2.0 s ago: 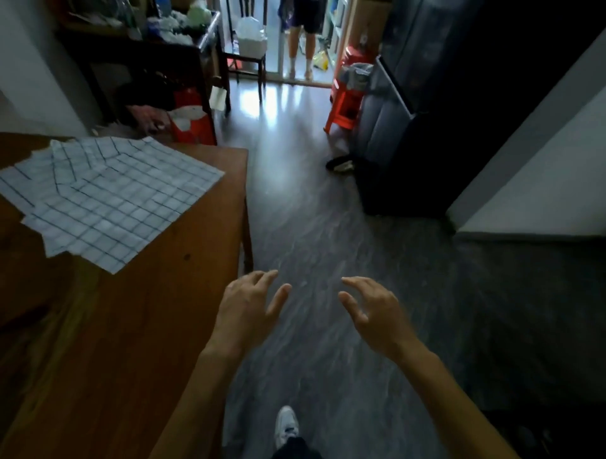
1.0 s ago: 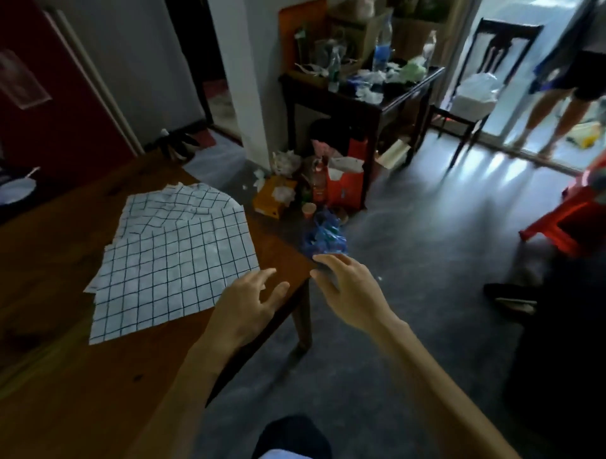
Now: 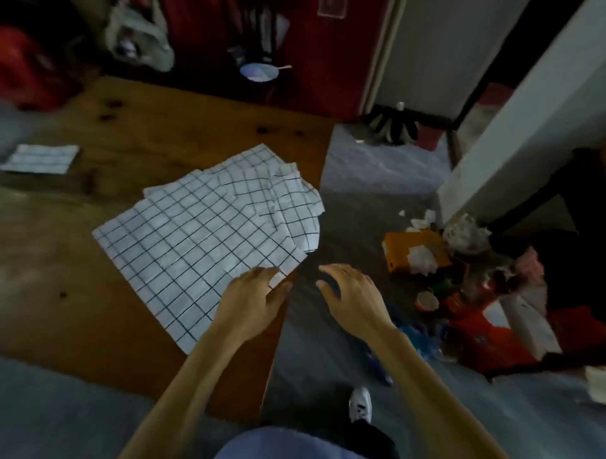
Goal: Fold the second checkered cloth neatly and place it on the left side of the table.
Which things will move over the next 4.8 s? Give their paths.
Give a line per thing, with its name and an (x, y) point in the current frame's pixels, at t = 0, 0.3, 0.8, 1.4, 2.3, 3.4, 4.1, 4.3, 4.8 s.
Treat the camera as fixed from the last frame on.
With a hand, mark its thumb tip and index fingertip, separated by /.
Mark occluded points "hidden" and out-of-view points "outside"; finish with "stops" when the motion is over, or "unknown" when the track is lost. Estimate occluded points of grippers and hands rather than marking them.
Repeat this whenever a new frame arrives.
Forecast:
white checkered cloth: (197, 253) (197, 253) (197, 253) (200, 250) (229, 230) (212, 225) (200, 234) (202, 237) (213, 239)
left hand: (289, 282)/(279, 267) (290, 293)/(277, 289) (258, 309)/(243, 302) (251, 308)/(246, 306) (267, 271)/(264, 273) (105, 176)/(105, 177) (91, 203)/(85, 197) (109, 218)/(102, 209) (174, 238)/(173, 240)
right hand: (319, 280)/(320, 264) (329, 266)/(321, 253) (296, 272)/(285, 261) (286, 268)/(285, 265) (300, 209)/(295, 208) (196, 95)/(192, 96) (154, 136)/(148, 131) (171, 148)/(164, 142) (236, 189)/(229, 188)

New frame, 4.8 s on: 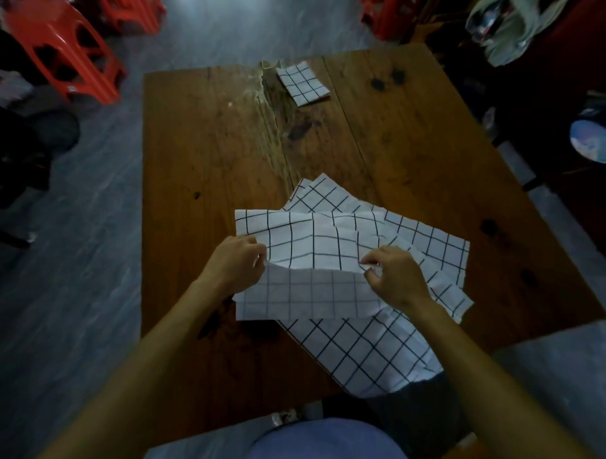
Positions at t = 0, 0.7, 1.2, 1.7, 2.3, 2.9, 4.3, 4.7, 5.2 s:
white checkered cloth: (312, 268) (312, 273) (309, 268) (310, 268) (311, 268) (306, 269) (307, 268) (314, 258) (309, 254)
left hand: (267, 254)/(268, 252) (283, 250)/(280, 233) (285, 243)/(266, 223) (277, 236)/(259, 218) (273, 239)/(253, 220) (260, 240)/(243, 222) (291, 230)/(294, 225) (297, 212)/(298, 208) (302, 241)/(300, 229)
right hand: (366, 270)/(362, 262) (351, 268)/(344, 253) (314, 249)/(319, 227) (333, 241)/(344, 220) (348, 241)/(361, 222) (335, 242)/(343, 224) (310, 228)/(310, 226) (312, 216)/(314, 222) (307, 229)/(310, 237)

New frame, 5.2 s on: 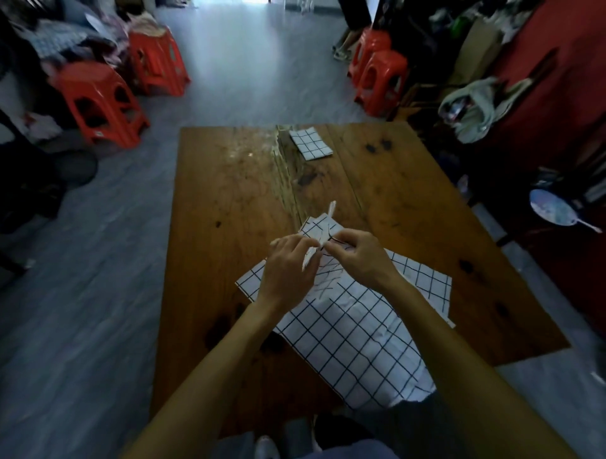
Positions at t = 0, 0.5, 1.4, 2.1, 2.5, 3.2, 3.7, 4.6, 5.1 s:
white checkered cloth: (322, 265) (339, 280) (388, 255) (383, 259) (376, 243) (386, 247) (393, 235) (379, 248) (385, 256)
left hand: (319, 251)/(317, 243) (326, 251)/(326, 250) (337, 260)/(328, 262) (354, 235)/(351, 234) (318, 253)/(321, 253) (348, 235)/(348, 233) (352, 233)/(347, 214) (370, 215)/(377, 213) (382, 217)/(381, 215)
right hand: (324, 242)/(325, 249) (341, 240)/(343, 225) (422, 203)/(422, 204) (400, 201)/(397, 202) (409, 192)/(408, 190) (412, 193)/(410, 190) (422, 186)/(419, 183) (391, 221)/(385, 211) (388, 220)/(384, 228)

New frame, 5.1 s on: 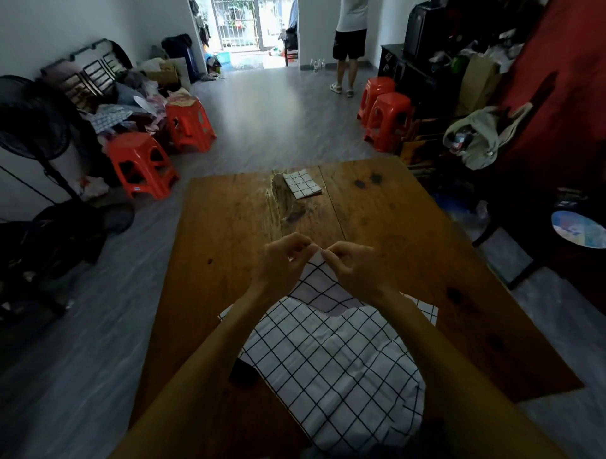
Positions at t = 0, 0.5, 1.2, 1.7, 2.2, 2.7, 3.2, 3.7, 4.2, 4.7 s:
white checkered cloth: (322, 284) (311, 281) (317, 280) (319, 278) (314, 278) (327, 260) (320, 265) (320, 266) (326, 277) (328, 289)
left hand: (315, 247)/(315, 245) (292, 236)/(294, 238) (297, 240)/(299, 241) (309, 239)/(311, 237) (311, 240)/(313, 239) (298, 239)/(295, 233) (301, 241)/(300, 245) (296, 243)/(294, 234) (295, 245)/(281, 233) (323, 250)/(324, 246)
right hand: (322, 250)/(322, 258) (346, 280)/(342, 283) (345, 278)/(341, 281) (325, 256)/(323, 258) (328, 272)/(332, 256) (348, 247)/(342, 244) (342, 236)/(336, 237) (348, 232)/(337, 236) (346, 237)/(338, 237) (327, 248)/(319, 250)

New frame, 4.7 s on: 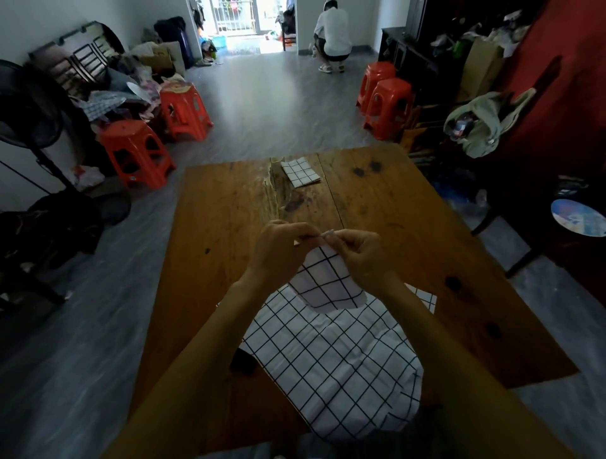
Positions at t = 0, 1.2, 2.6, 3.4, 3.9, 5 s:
white checkered cloth: (327, 277) (311, 270) outside outside (28, 207) (147, 118)
left hand: (322, 238)/(323, 234) (309, 244)/(310, 243) outside outside (2, 198)/outside (139, 106)/(143, 98)
right hand: (326, 235)/(318, 237) (324, 269)/(321, 251) outside outside (24, 196)/(40, 189) (153, 117)/(161, 112)

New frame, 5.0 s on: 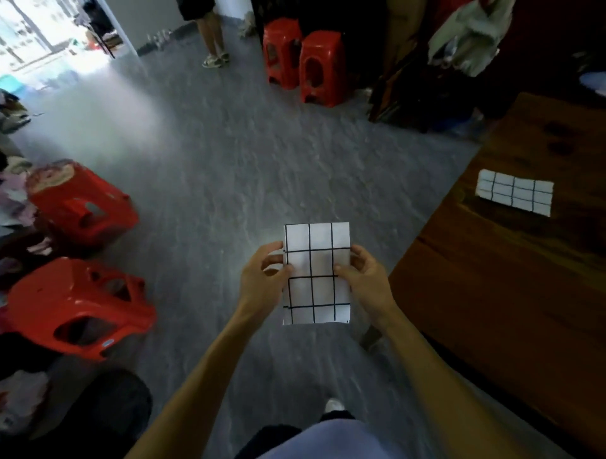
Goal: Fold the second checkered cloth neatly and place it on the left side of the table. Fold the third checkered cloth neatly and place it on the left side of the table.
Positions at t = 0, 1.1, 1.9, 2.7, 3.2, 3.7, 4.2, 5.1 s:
white checkered cloth: (317, 273) (423, 224) (480, 249) (480, 243) (480, 243) (480, 243) (480, 243) hidden
left hand: (291, 264)/(288, 244) (430, 196)/(442, 187) (497, 217)/(515, 218) (552, 194)/(579, 223) (540, 261)/(599, 285) outside outside unknown
right hand: (335, 265)/(339, 244) (436, 222)/(447, 218) (501, 251)/(515, 270) (536, 256)/(562, 283) (544, 335)/outside outside outside unknown

